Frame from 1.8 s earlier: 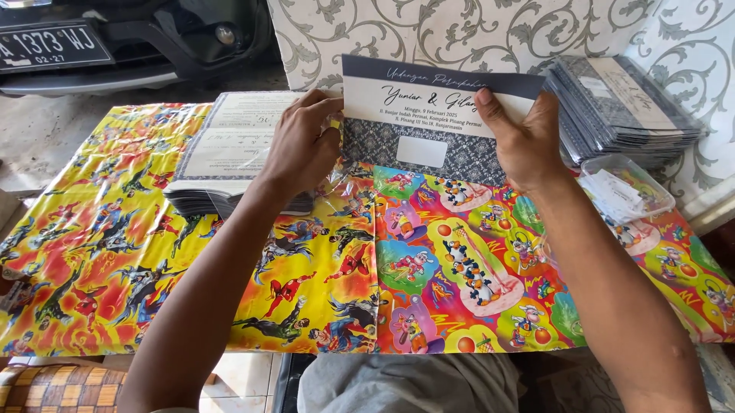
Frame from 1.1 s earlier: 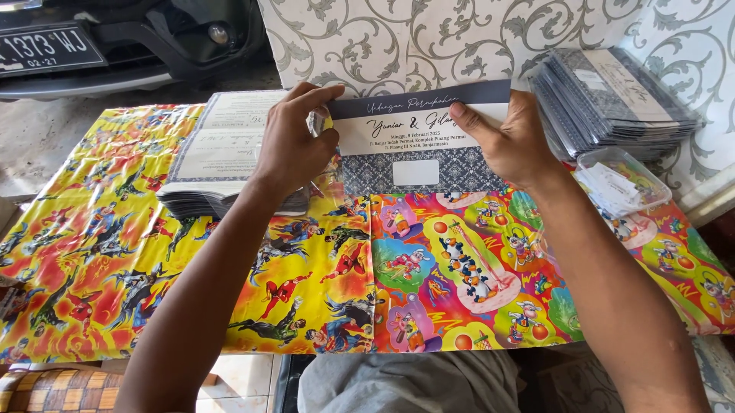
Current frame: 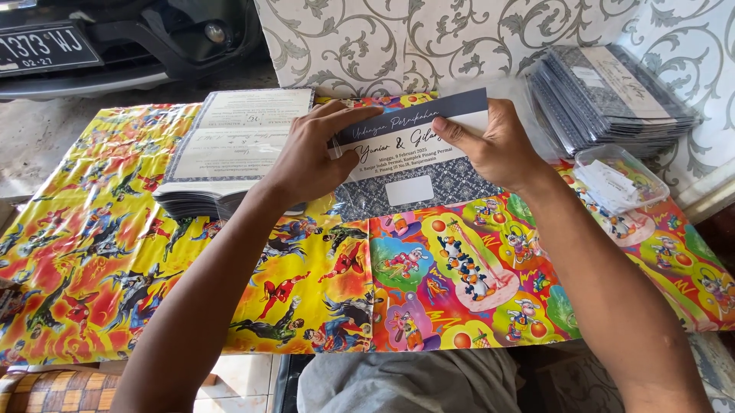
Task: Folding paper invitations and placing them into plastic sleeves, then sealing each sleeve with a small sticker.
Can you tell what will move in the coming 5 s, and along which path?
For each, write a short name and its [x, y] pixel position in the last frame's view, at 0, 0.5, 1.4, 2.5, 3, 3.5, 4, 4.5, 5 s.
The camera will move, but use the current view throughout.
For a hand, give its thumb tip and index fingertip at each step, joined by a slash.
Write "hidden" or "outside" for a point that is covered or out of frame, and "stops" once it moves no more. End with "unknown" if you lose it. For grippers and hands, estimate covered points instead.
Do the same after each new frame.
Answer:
folded navy and white invitation: [409, 158] [423, 144] [414, 149] [389, 147] [376, 153] [357, 161] [353, 163] [338, 173] [329, 182]
clear plastic sleeve: [301, 197] [294, 173] [298, 178] [300, 176] [302, 178] [310, 176] [313, 176] [320, 179] [324, 183]
left hand: [349, 156]/[379, 108] [393, 219]/[365, 82] [382, 221]/[378, 99] [379, 212]/[375, 95] [379, 215]/[378, 100] [382, 218]/[384, 105] [387, 221]/[386, 106] [388, 222]/[394, 115] [389, 226]/[401, 121]
right hand: [438, 123]/[430, 117] [453, 106]/[452, 91] [446, 112]/[446, 97] [452, 109]/[456, 82] [443, 117]/[443, 92] [432, 138]/[420, 105] [426, 142]/[422, 99] [408, 156]/[413, 114] [399, 164]/[405, 124]

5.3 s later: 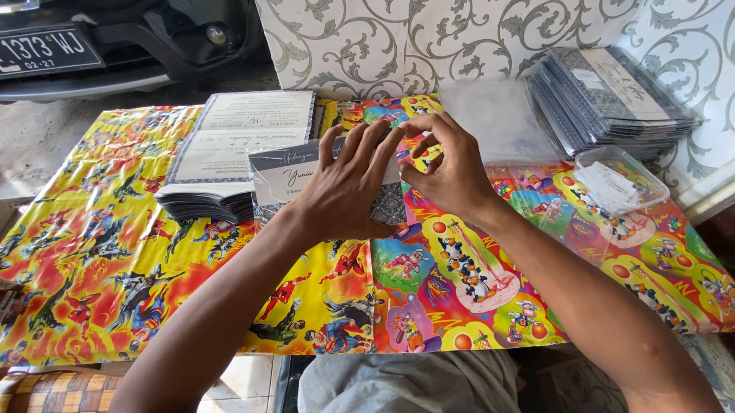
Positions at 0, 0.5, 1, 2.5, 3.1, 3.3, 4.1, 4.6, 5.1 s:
folded navy and white invitation: [328, 185] [328, 186] [329, 186] [323, 180] [322, 189] [331, 196] [367, 216] [357, 219] [358, 220]
clear plastic sleeve: [326, 185] [327, 186] [329, 186] [323, 180] [322, 189] [331, 196] [367, 216] [357, 219] [358, 220]
left hand: [390, 229]/[403, 125] [391, 228]/[402, 126] [386, 233]/[407, 130] [380, 220]/[396, 118] [399, 224]/[385, 105] [399, 175]/[366, 94] [369, 149]/[367, 124] [375, 147]/[362, 136] [378, 148]/[363, 138]
right hand: [398, 167]/[401, 130] [403, 154]/[400, 151] [412, 159]/[399, 155] [407, 182]/[393, 166] [408, 170]/[384, 152] [411, 162]/[388, 149] [438, 151]/[420, 144] [571, 141]/[576, 130] [600, 185]/[615, 173]

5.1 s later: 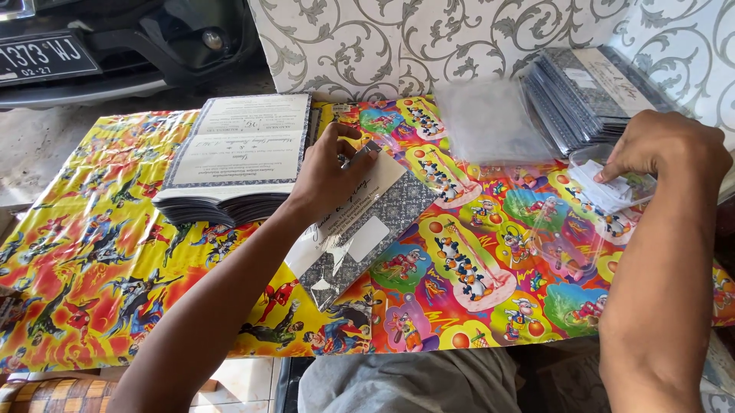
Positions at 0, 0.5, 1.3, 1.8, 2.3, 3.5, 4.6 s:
small white printed label: hidden [597, 174] [603, 146] [464, 130] [412, 145] [417, 150] [403, 143]
left hand: [374, 150]/[359, 140] [374, 155]/[360, 142] [366, 145]/[355, 133] [363, 142]/[349, 133] [358, 144]/[352, 136] [367, 147]/[362, 137] [371, 152]/[372, 151]
right hand: [595, 182]/[610, 171] [593, 183]/[605, 173] [599, 135]/[600, 136] [476, 137]/[477, 120] [429, 146]/[423, 119] [436, 149]/[425, 131] [417, 145]/[418, 140]

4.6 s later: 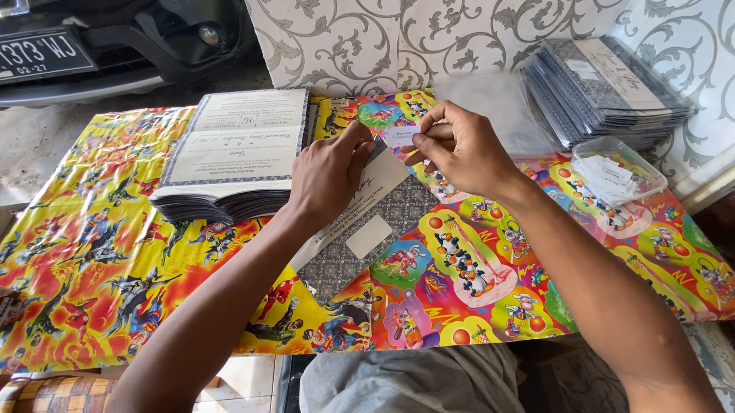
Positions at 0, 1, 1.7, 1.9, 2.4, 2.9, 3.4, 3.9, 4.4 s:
folded navy and white invitation: [357, 219] [359, 220] [358, 219] [358, 219] [357, 211] [375, 182] [397, 157] [402, 155] [410, 198]
clear plastic sleeve: [357, 219] [359, 220] [358, 219] [358, 219] [357, 211] [375, 181] [397, 152] [402, 152] [410, 195]
small white printed label: [401, 137] [399, 160] [393, 183] [376, 224] [381, 215] [403, 182] [424, 211] [431, 210] [456, 257]
left hand: [368, 146]/[369, 145] [368, 142]/[368, 143] [366, 142]/[369, 145] [367, 143]/[368, 145] [346, 126]/[348, 128] [331, 108]/[329, 112] [360, 131]/[336, 104] [369, 140]/[335, 110] [350, 119]/[335, 94]
right hand: [414, 138]/[416, 134] [412, 149]/[409, 144] [406, 149]/[407, 155] [407, 150]/[408, 155] [418, 136]/[423, 104] [421, 131]/[432, 93] [447, 96]/[449, 70] [453, 88]/[458, 92] [436, 117]/[433, 104]

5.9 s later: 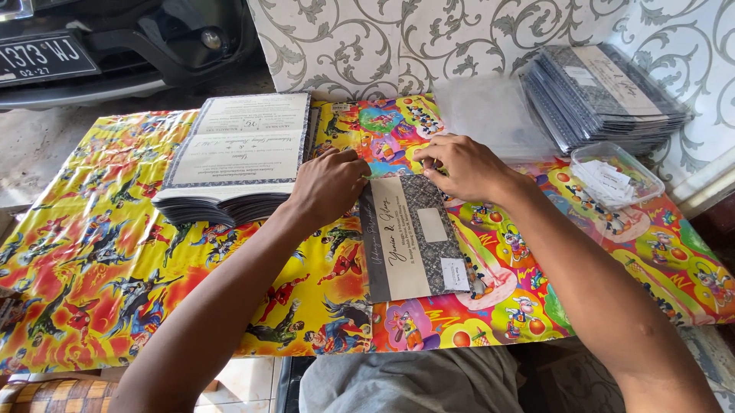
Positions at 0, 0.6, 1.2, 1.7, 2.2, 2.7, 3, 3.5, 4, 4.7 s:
left hand: [363, 181]/[365, 174] [365, 183]/[367, 181] [355, 184]/[365, 184] [353, 189]/[358, 194] [351, 190]/[351, 199] [335, 199]/[353, 206] [335, 198]/[363, 202] [332, 206]/[362, 205] stops
right hand: [431, 170]/[421, 162] [428, 171]/[417, 171] [428, 172]/[419, 177] [435, 173]/[422, 180] [438, 170]/[422, 178] [446, 187]/[435, 191] [459, 187]/[441, 193] [386, 178]/[393, 175] [366, 191]/[384, 187] [372, 191]/[386, 190]

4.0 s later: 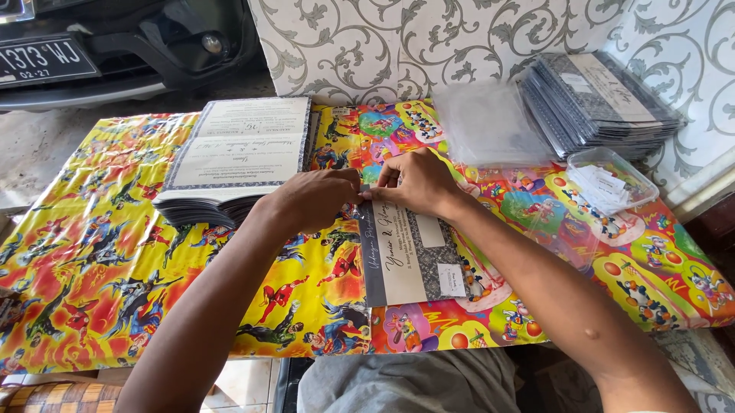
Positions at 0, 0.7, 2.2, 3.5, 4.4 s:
right hand: [365, 194]/[384, 190] [372, 194]/[386, 193] [431, 191]/[443, 189] [382, 196]/[375, 200] [433, 182]/[412, 189]

